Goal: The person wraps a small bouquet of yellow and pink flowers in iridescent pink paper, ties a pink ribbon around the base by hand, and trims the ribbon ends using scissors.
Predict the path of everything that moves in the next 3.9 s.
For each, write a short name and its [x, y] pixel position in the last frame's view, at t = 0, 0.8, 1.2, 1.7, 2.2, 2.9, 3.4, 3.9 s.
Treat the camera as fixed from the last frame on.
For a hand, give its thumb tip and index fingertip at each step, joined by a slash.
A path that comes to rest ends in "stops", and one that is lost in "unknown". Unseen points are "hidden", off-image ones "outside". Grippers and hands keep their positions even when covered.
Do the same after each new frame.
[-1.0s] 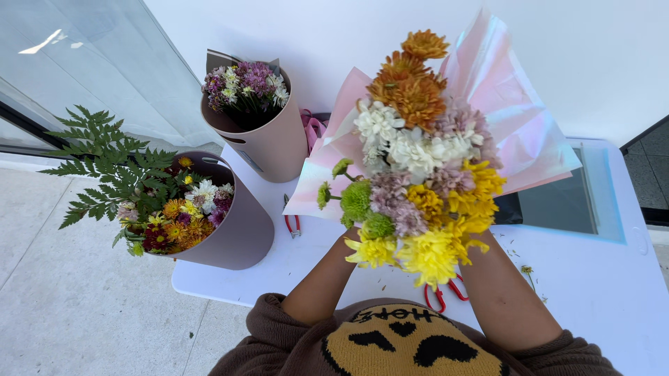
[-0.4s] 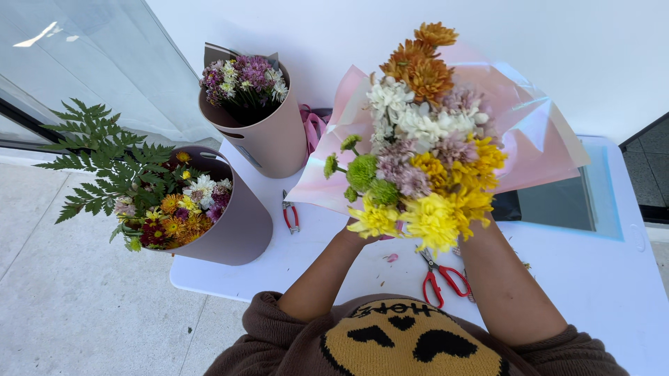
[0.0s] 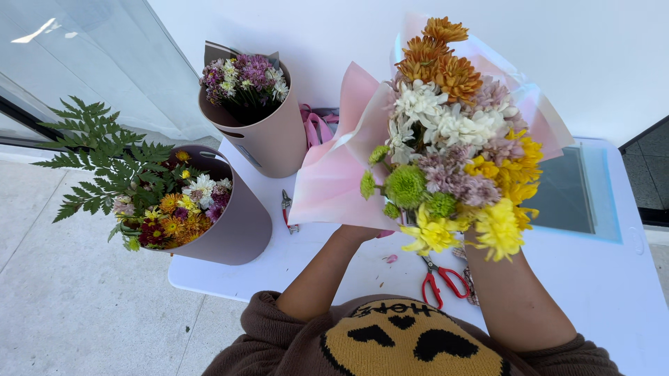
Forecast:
flower bouquet wrapped in iridescent pink paper: [439, 144] [417, 139] [391, 122] [408, 103] [402, 103] [368, 123] [306, 129] [207, 15]
left hand: [398, 198]/[400, 187] [400, 192]/[403, 179] [398, 191]/[402, 177] [402, 176]/[407, 163] [408, 175]/[413, 162] [371, 203]/[375, 186] [338, 194]/[343, 176] [225, 87]/[225, 82]
right hand: [477, 206]/[471, 195] [440, 158]/[431, 140] [432, 179]/[428, 133] [436, 183]/[425, 174] [407, 199]/[411, 178] [374, 192]/[375, 186] [345, 168]/[349, 172] [241, 62]/[245, 71]

